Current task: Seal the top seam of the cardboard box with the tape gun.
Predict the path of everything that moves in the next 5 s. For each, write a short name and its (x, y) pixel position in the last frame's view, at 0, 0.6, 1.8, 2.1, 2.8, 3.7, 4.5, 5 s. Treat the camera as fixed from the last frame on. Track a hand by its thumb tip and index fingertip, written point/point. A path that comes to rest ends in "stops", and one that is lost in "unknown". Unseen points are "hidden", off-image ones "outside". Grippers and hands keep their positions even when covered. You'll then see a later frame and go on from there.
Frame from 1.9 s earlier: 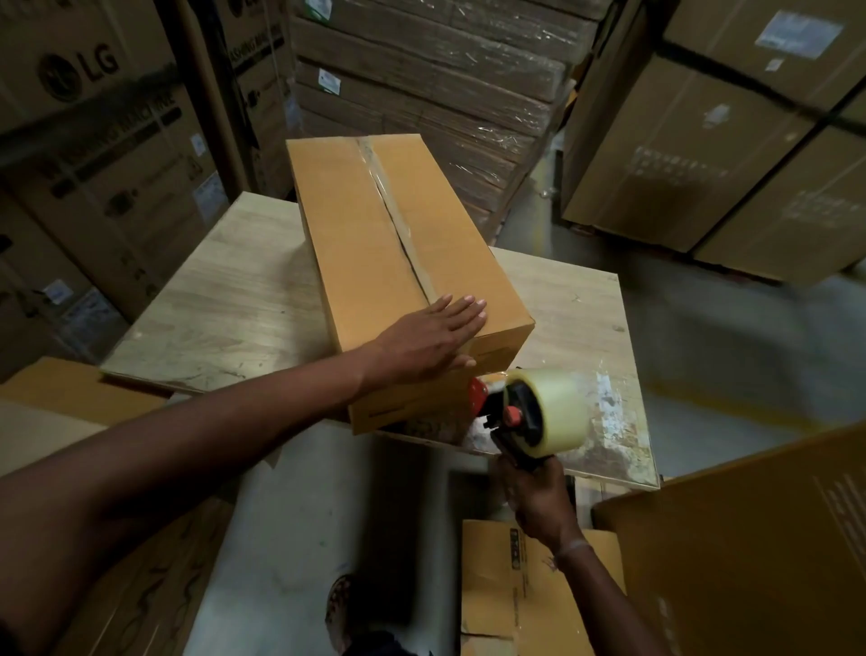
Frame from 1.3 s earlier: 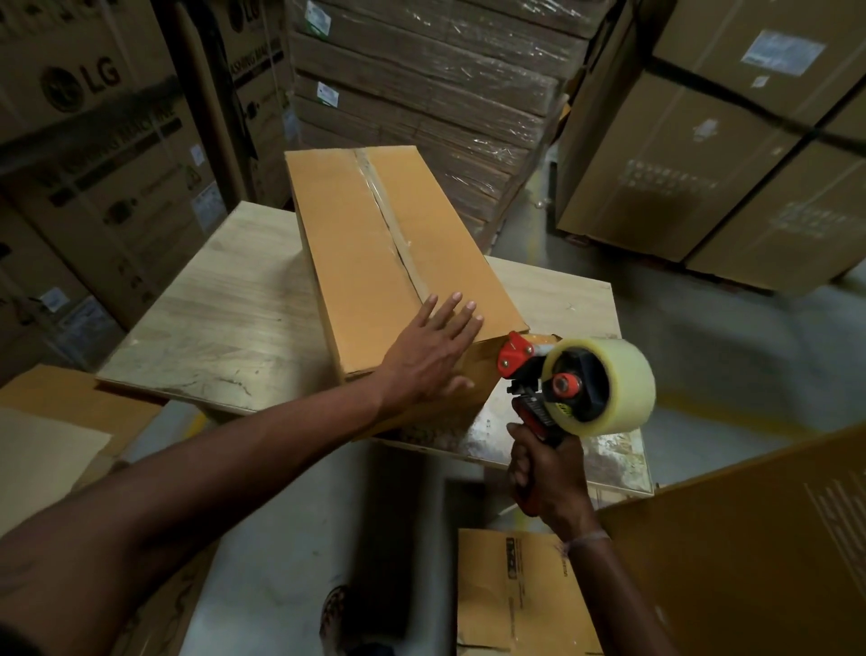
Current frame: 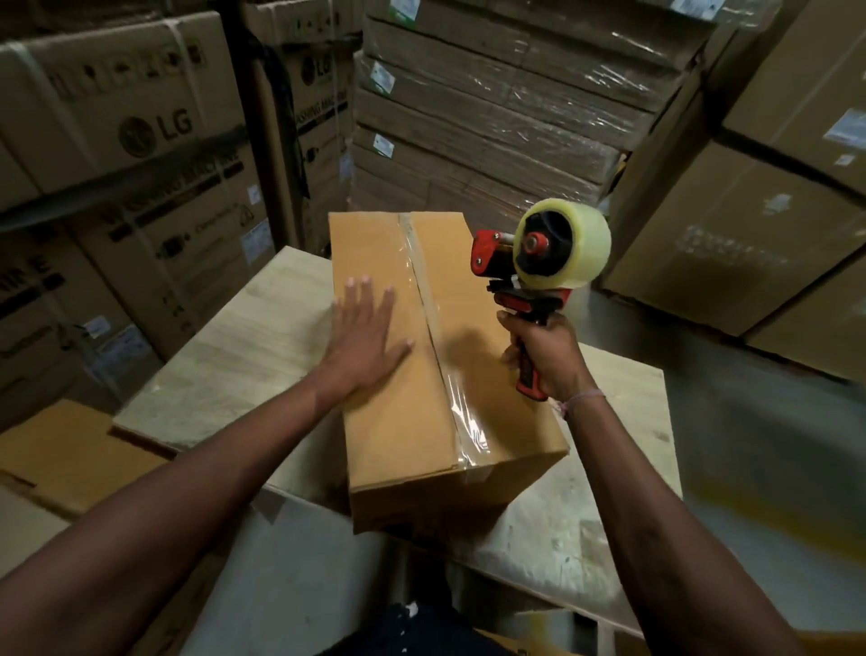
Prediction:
tan cardboard box: (433, 358) (425, 357) (451, 354) (468, 327) stops
red and black tape gun: (539, 273) (506, 258) (456, 275) (415, 266) (357, 270) (350, 280) (381, 333) (381, 333)
left hand: (413, 341)/(388, 284) (391, 308)/(360, 280) (329, 300)/(332, 315) (329, 273)/(343, 283) (313, 291)/(317, 302) (310, 287)/(306, 291) (321, 319)/(310, 321) (304, 320)/(301, 318)
right hand: (501, 318)/(505, 321) (485, 303)/(482, 293) (431, 335)/(433, 337) (399, 329)/(402, 332) (351, 324)/(362, 326) (353, 337)/(357, 325) (386, 385)/(396, 378) (380, 381)/(397, 375)

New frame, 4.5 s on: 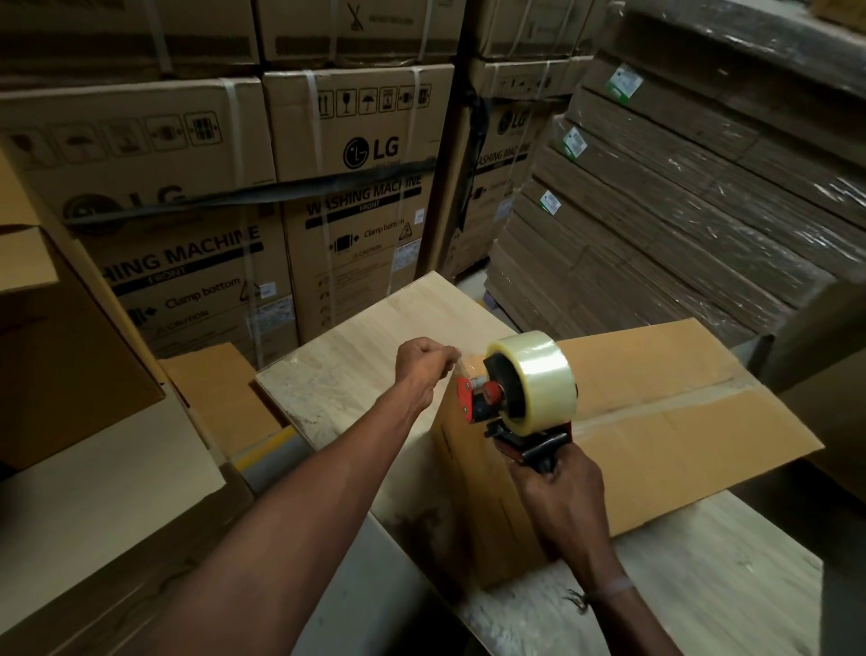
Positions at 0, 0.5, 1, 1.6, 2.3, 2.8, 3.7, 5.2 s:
tan cardboard box: (616, 430) (616, 430) (616, 430) (616, 430) (616, 430) (609, 416) (606, 418) (600, 421)
red and black tape gun: (521, 402) (521, 402) (511, 384) (508, 383) (538, 472) (520, 442) (558, 581) (529, 573)
left hand: (458, 359)/(449, 359) (442, 354)/(439, 350) (467, 350)/(464, 353) (464, 354)/(461, 355) (470, 343)/(465, 354) (470, 328)/(468, 334) (466, 327)/(468, 329) (465, 331)/(474, 330)
right hand: (509, 457)/(520, 453) (505, 451)/(523, 451) (502, 443)/(514, 443) (504, 449)/(513, 459) (531, 541)/(539, 537) (508, 513)/(513, 496) outside/(552, 638) (506, 648)/outside

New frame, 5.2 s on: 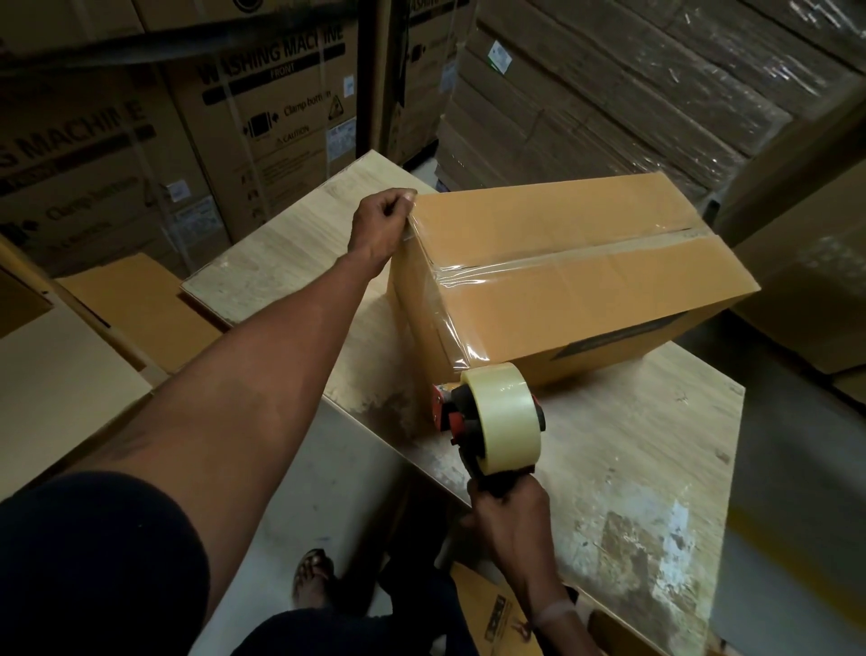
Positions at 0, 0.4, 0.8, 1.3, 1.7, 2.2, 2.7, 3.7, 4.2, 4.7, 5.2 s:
red and black tape gun: (492, 429) (492, 430) (494, 428) (496, 428) (493, 427) (496, 425) (491, 426) (610, 400) (604, 286) (594, 292) (598, 257)
left hand: (409, 200)/(419, 199) (404, 175)/(405, 200) (446, 192)/(399, 177) (418, 214)/(374, 196) (492, 269)/(465, 199) (532, 358)/(570, 325) (531, 347)/(568, 329) (502, 334)/(483, 258) (483, 390)/(447, 306) (493, 358)/(493, 298) (493, 372)/(479, 284)
right hand: (475, 493)/(473, 501) (476, 491)/(476, 498) (476, 492)/(476, 509) (477, 489)/(479, 510) (477, 494)/(480, 505) (475, 481)/(476, 486) (493, 484)/(503, 500) (524, 432)/(530, 457) (530, 329)/(540, 353) (530, 338)/(528, 348) (537, 305)/(539, 322)

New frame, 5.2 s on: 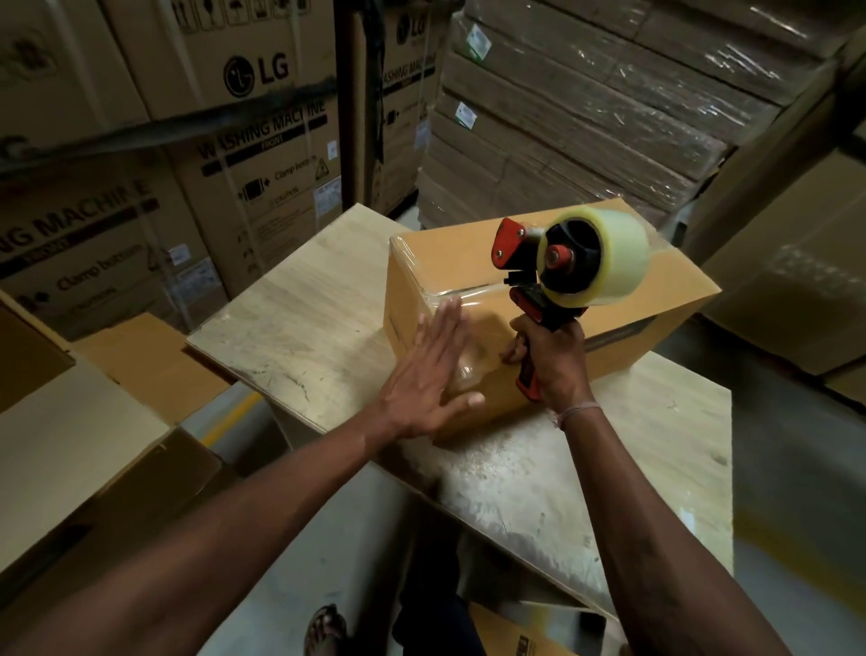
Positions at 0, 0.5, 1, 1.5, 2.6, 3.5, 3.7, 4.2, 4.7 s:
tan cardboard box: (539, 300) (545, 293) (543, 290) (538, 300) (439, 346) (412, 391) (418, 383) (444, 335) (444, 335)
red and black tape gun: (563, 275) (569, 283) (569, 262) (593, 277) (605, 241) (545, 259) (554, 239) (479, 193) (476, 190)
left hand: (483, 387)/(461, 308) (412, 245)/(405, 234) (440, 216)/(411, 211) (501, 229)/(485, 224) (460, 245)/(421, 237) (408, 267)/(371, 294) (421, 265)/(417, 240) (413, 205)/(436, 214) (429, 212)/(435, 219)
right hand: (516, 323)/(519, 337) (518, 327)/(524, 348) (524, 308)/(524, 292) (546, 305)/(561, 300) (570, 293)/(587, 267) (532, 316)/(524, 303) (538, 297)/(530, 286) (480, 257)/(485, 249) (470, 249)/(482, 245)

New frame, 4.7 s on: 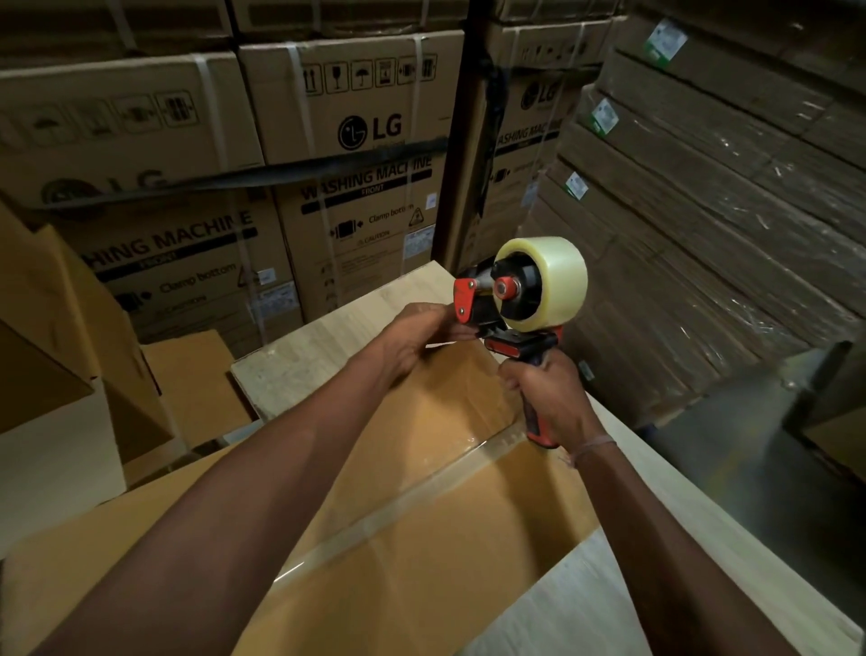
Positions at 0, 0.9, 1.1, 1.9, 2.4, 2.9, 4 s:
tan cardboard box: (379, 521) (379, 521) (379, 521) (379, 521) (379, 521) (379, 521) (409, 537)
red and black tape gun: (522, 306) (512, 309) (517, 308) (506, 296) (543, 327) (559, 360) (546, 361)
left hand: (467, 315)/(474, 322) (450, 330)/(462, 330) (454, 331)/(463, 335) (461, 319)/(465, 318) (472, 330)/(466, 335) (476, 329)/(461, 342) (487, 332)/(473, 344)
right hand: (501, 370)/(512, 371) (503, 378)/(504, 373) (506, 379)/(507, 373) (511, 365)/(505, 354) (539, 406)/(546, 404) (546, 433)/(546, 426) (541, 429)/(546, 436)

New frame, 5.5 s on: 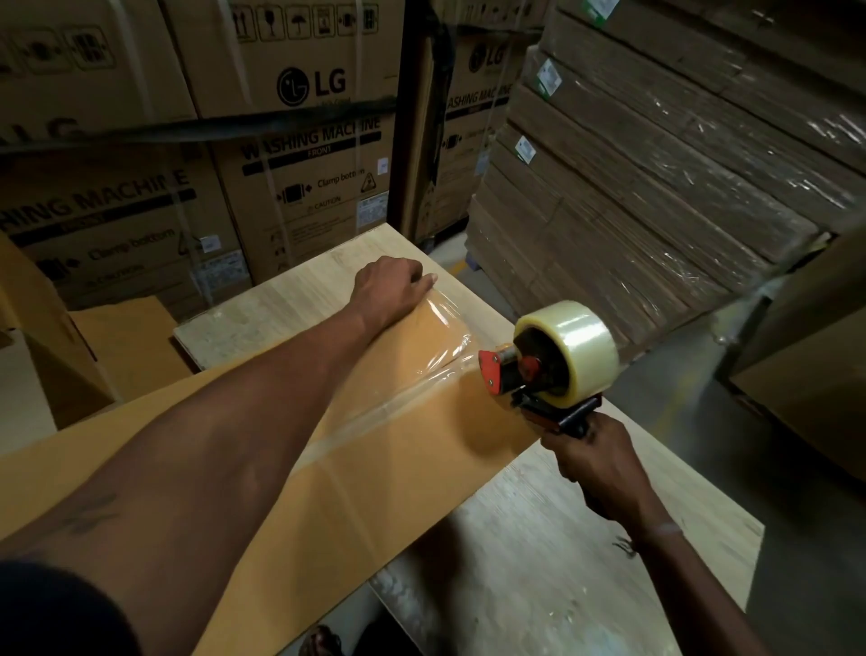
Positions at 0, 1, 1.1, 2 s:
tan cardboard box: (332, 453) (317, 430) stops
red and black tape gun: (552, 371) (514, 321) (519, 326) (589, 422)
left hand: (431, 271)/(415, 284) (412, 254)/(374, 255) stops
right hand: (543, 435)/(559, 450) (500, 375)/(522, 390) (517, 390)/(522, 393) (578, 477)/(565, 470)

